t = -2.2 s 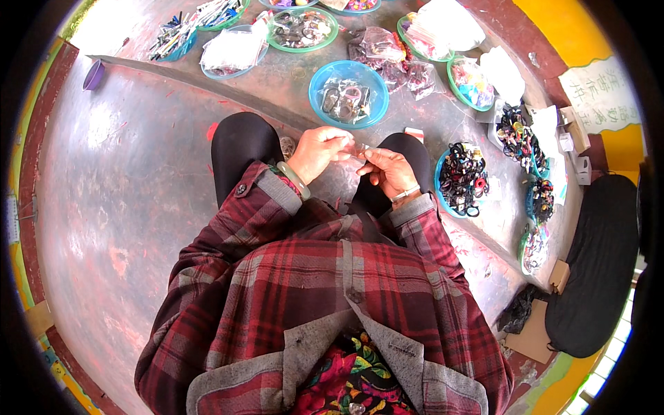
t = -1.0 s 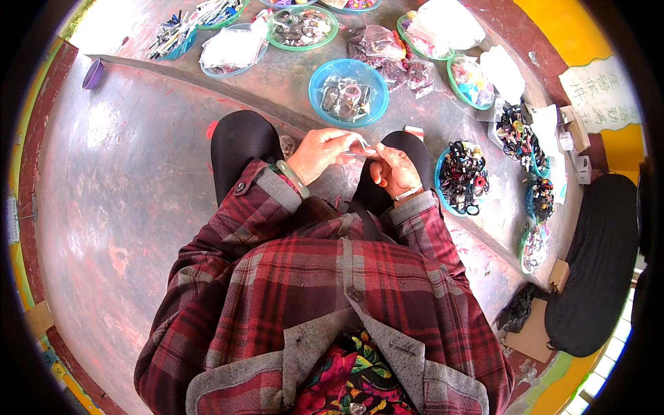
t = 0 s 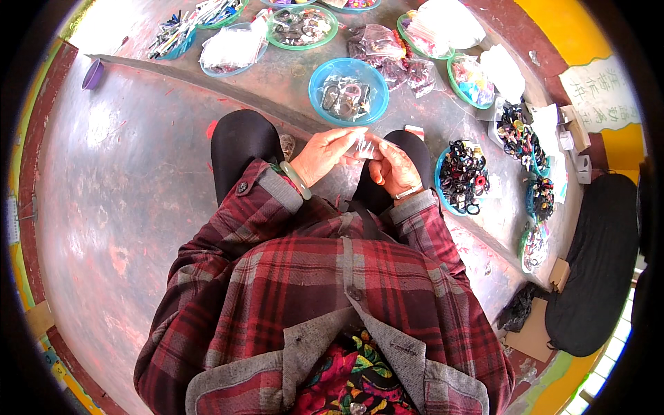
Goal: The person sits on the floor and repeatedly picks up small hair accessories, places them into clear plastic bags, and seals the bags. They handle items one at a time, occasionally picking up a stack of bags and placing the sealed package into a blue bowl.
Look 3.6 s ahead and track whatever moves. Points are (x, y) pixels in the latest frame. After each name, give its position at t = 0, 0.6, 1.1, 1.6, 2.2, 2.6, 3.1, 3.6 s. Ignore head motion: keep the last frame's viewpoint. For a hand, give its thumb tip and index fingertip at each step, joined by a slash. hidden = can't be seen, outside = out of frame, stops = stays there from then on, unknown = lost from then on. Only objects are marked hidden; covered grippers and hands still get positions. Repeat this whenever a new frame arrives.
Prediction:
small clear plastic bag with hair accessory: (363, 148) (363, 148) (355, 143) (352, 96) stops
left hand: (352, 136)/(365, 129) (349, 135)/(358, 131) (343, 128)/(353, 124) (345, 131)/(345, 119) (345, 140)/(354, 138) (347, 140)/(356, 140) (340, 136)/(347, 132) (344, 139)/(351, 137)
right hand: (385, 143)/(364, 138) (384, 145)/(365, 149) (383, 145)/(366, 137) (377, 148)/(375, 138) (354, 160)/(356, 152) (357, 164)/(353, 151) (476, 184)/(482, 184) (474, 210)/(471, 212)

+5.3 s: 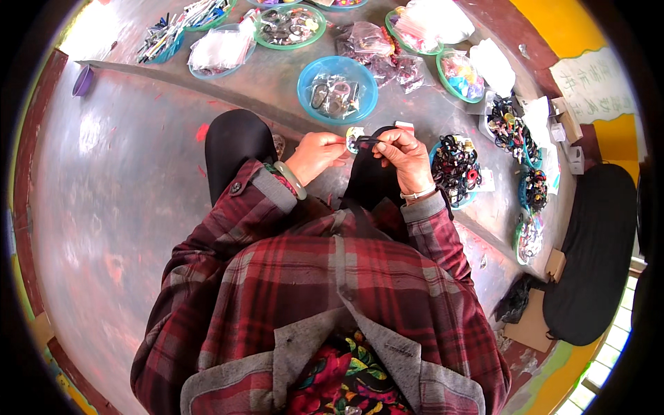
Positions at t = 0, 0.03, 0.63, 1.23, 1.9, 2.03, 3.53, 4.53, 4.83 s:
black hair tie with pale green charm: (360, 140) (359, 139) (353, 149) (357, 160) (359, 172) (360, 172) (356, 179) (353, 169) (348, 173)
left hand: (345, 145)/(351, 145) (345, 145)/(351, 145) (345, 149)/(353, 151) (347, 155)/(352, 148) (349, 161)/(354, 160) (351, 163)/(357, 160) (352, 174)/(359, 133) (351, 154)/(347, 151) (348, 155)/(342, 155)
right hand: (382, 145)/(382, 142) (380, 145)/(381, 142) (368, 157)/(368, 146) (370, 154)/(368, 153) (364, 163)/(365, 161) (365, 160)/(368, 157) (357, 164)/(355, 165) (359, 157)/(359, 154) (353, 160)/(353, 154)

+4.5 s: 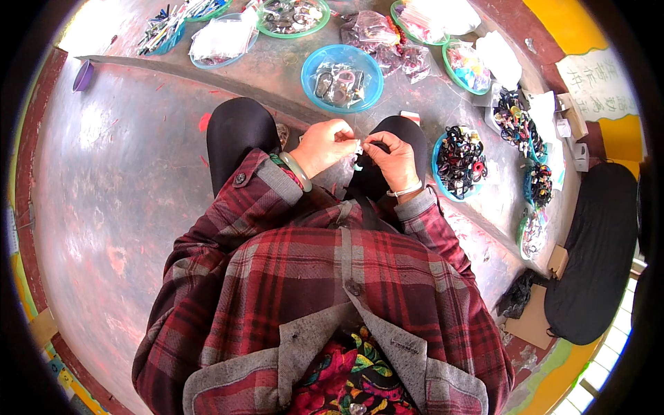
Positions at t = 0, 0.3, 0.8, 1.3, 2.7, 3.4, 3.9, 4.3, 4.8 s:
left hand: (357, 144)/(352, 140) (353, 145)/(347, 144) (351, 144)/(343, 145) (350, 149)/(343, 155) (359, 158)/(354, 160) (358, 155)/(355, 163) (357, 159)/(352, 164) (353, 141)/(353, 151) (354, 140)/(355, 150)
right hand: (365, 147)/(365, 144) (358, 149)/(358, 144) (359, 151)/(358, 146) (375, 143)/(372, 135) (364, 155)/(364, 150) (369, 154)/(367, 148) (363, 154)/(369, 157) (374, 155)/(369, 130) (367, 153)/(367, 148)

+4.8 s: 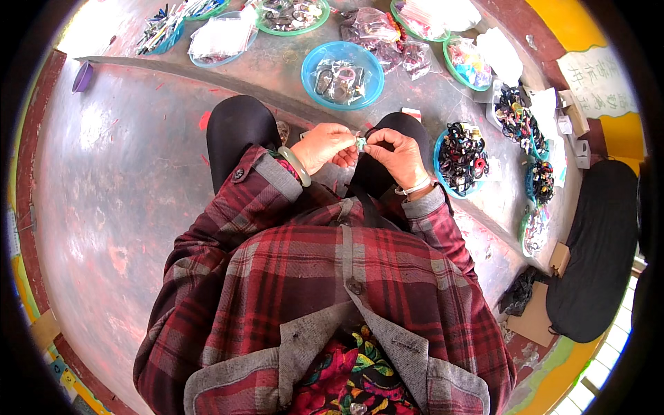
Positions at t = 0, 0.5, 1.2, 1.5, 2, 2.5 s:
left hand: (355, 136)/(356, 146) (354, 137)/(355, 146) (357, 145)/(355, 154) (357, 143)/(355, 152) (354, 139)/(353, 152) (344, 122)/(351, 122)
right hand: (368, 149)/(368, 144) (364, 151)/(364, 142) (373, 134)/(373, 139) (374, 134)/(375, 138) (368, 146)/(369, 143) (370, 145)/(371, 141)

